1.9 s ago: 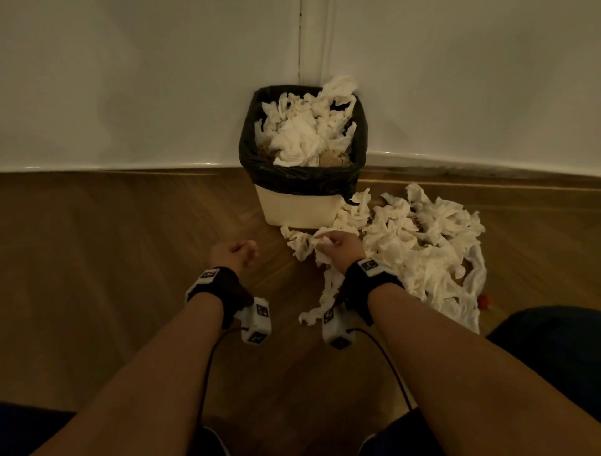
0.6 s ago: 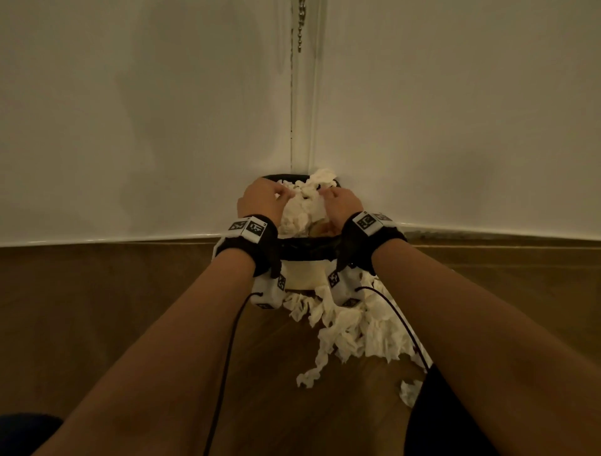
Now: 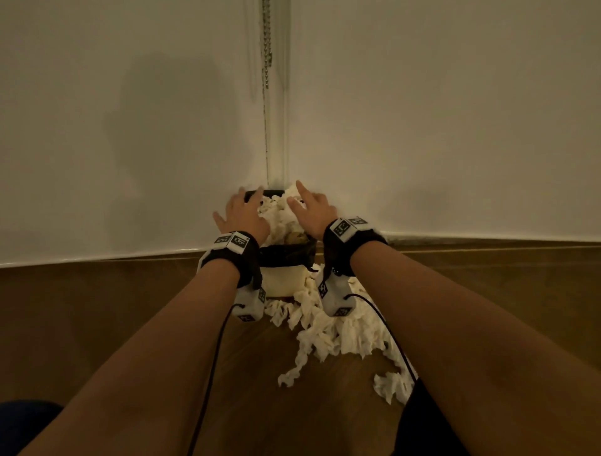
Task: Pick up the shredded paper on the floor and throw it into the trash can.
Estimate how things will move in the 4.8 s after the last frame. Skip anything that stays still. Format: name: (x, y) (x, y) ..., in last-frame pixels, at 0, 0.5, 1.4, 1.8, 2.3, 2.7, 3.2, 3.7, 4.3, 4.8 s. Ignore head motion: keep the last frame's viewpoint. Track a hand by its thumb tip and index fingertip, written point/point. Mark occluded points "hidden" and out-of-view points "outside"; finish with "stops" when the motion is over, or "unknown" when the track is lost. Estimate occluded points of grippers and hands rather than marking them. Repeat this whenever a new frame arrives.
torn white tissue scrap: (392, 386) (392, 386) (401, 393) (381, 395) (368, 395) (351, 376) (352, 370) (342, 361) (347, 279) (320, 200)
long white tissue strip: (424, 331) (424, 331) (424, 331) (426, 352) (423, 360) (414, 358) (456, 347) (439, 350) (431, 298) (417, 220)
left hand: (260, 219)/(260, 188) (310, 264)/(314, 261) (395, 416)/(414, 395) (386, 395)/(379, 392) (364, 381)/(365, 384) (362, 372)/(369, 369) (370, 384)/(372, 367) (358, 377)/(357, 355) (367, 270)/(371, 269) (344, 188)/(350, 168)
right hand: (288, 198)/(297, 183) (339, 256)/(345, 242) (452, 389)/(443, 384) (430, 378)/(427, 367) (423, 388)/(427, 385) (415, 382)/(414, 391) (452, 355)/(449, 351) (438, 345)/(433, 345) (457, 277)/(443, 286) (446, 190)/(438, 173)

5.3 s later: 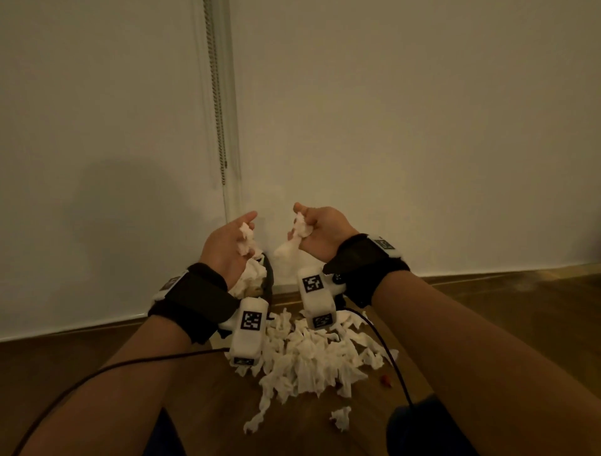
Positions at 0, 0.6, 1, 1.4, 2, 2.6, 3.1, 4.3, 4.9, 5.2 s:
torn white tissue scrap: (246, 239) (223, 251) (227, 266) hidden hidden hidden hidden hidden hidden hidden
long white tissue strip: (295, 236) (278, 259) (247, 260) (243, 274) (247, 279) hidden hidden hidden hidden hidden
twisted white tissue strip: (258, 414) (258, 414) (258, 414) (258, 414) (258, 414) (258, 414) (258, 414) (267, 409) (268, 416) (271, 406)
small white tissue wad: (341, 417) (341, 417) (341, 417) (341, 417) (341, 417) (341, 417) (341, 417) hidden (317, 439) (312, 418)
left hand: (245, 233)/(256, 216) (228, 252)/(228, 248) (241, 283)/(241, 277) (227, 301)/(228, 292) (231, 287)/(229, 277) (240, 276)/(242, 270) (279, 357)/(289, 351) (269, 412)/(268, 412) (268, 422)/(267, 422) (274, 409)/(269, 396)
right hand: (305, 224)/(294, 212) (274, 252)/(277, 249) (250, 264)/(250, 258) (238, 284)/(238, 287) (231, 294)/(238, 295) (254, 278)/(248, 275) (325, 335)/(318, 333) (333, 420)/(329, 404) (319, 430)/(324, 428) (312, 418)/(309, 414)

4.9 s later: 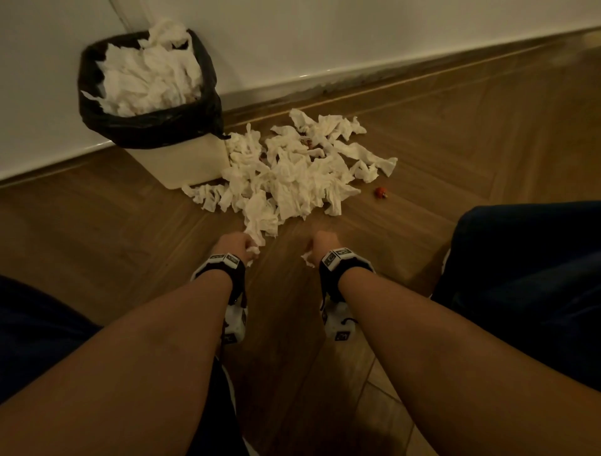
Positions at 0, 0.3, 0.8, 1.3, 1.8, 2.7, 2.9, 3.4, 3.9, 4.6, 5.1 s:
twisted white tissue strip: (252, 246) (253, 237) (260, 182) (232, 94) outside outside outside outside outside (132, 94) hidden
small white tissue wad: (307, 258) (300, 242) (314, 186) (329, 140) (347, 9) outside outside outside outside (161, 99) hidden
left hand: (253, 252)/(252, 251) (257, 239)/(249, 227) (250, 165)/(246, 170) (251, 107)/(261, 114) (214, 8)/outside outside outside outside outside (124, 94)/(130, 88) (140, 125)/(137, 129)
right hand: (309, 251)/(314, 248) (300, 242)/(297, 238) (315, 188)/(311, 178) (340, 150)/(333, 128) (345, 27)/outside outside outside outside outside (162, 127)/(160, 112) (178, 127)/(171, 120)

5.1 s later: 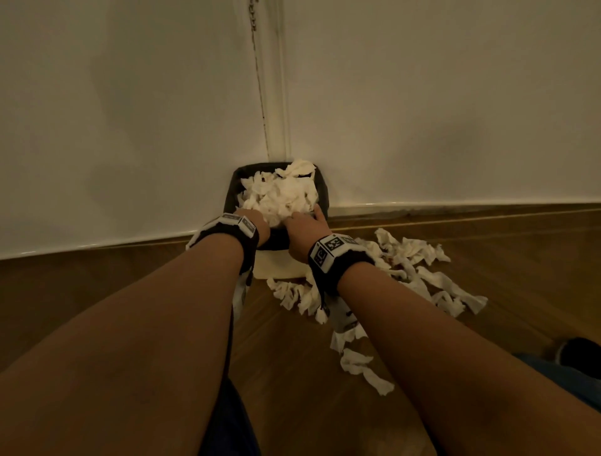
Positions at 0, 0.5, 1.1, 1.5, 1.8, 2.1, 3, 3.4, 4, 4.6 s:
crinkled white tissue scrap: (285, 292) (285, 292) (285, 292) (288, 294) (287, 298) (278, 298) (258, 291) (271, 293) (286, 271) (348, 176)
crumpled white tissue piece: hidden hidden (316, 306) (316, 306) (316, 306) (316, 306) (320, 302) (325, 320) (389, 261) hidden
left hand: (259, 230)/(253, 230) (291, 186)/(282, 195) (275, 289)/(269, 283) (293, 303)/(292, 278) (288, 306)/(292, 293) (268, 301)/(269, 300) (269, 287)/(271, 288) (288, 288)/(288, 289) (288, 278)/(302, 265) (351, 188)/(369, 184)
right hand: (290, 238)/(284, 229) (341, 223)/(330, 228) (317, 285)/(306, 284) (334, 281)/(318, 283) (334, 282)/(319, 285) (334, 281)/(318, 284) (316, 304)/(321, 313) (326, 308)/(326, 311) (385, 253)/(379, 258) (506, 170)/(462, 208)

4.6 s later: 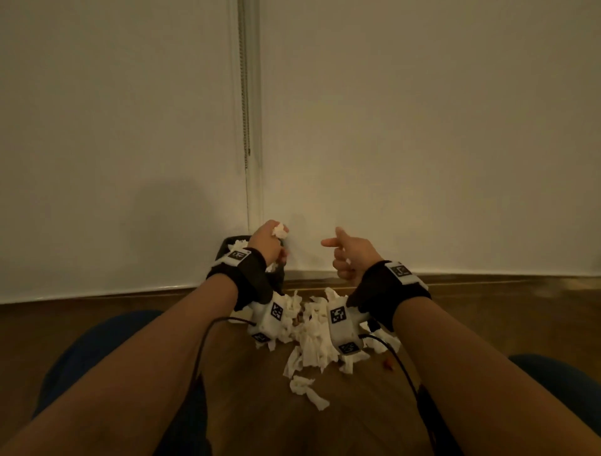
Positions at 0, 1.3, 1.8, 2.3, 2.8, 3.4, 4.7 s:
crinkled white tissue scrap: (279, 231) (245, 253) hidden hidden hidden hidden hidden
short twisted white tissue strip: (308, 391) (308, 391) (308, 391) (308, 391) (308, 391) (298, 378) (311, 392)
left hand: (281, 237)/(288, 235) (246, 256)/(246, 254) (249, 268)/(248, 272) (266, 248)/(260, 257) (280, 333)/(284, 334) (292, 370)/(304, 350) (289, 361)/(293, 354)
right hand: (338, 229)/(323, 244) (268, 258)/(268, 257) (256, 278)/(255, 277) (288, 276)/(281, 272) (307, 360)/(302, 352) (305, 402)/(291, 383) (313, 380)/(313, 380)

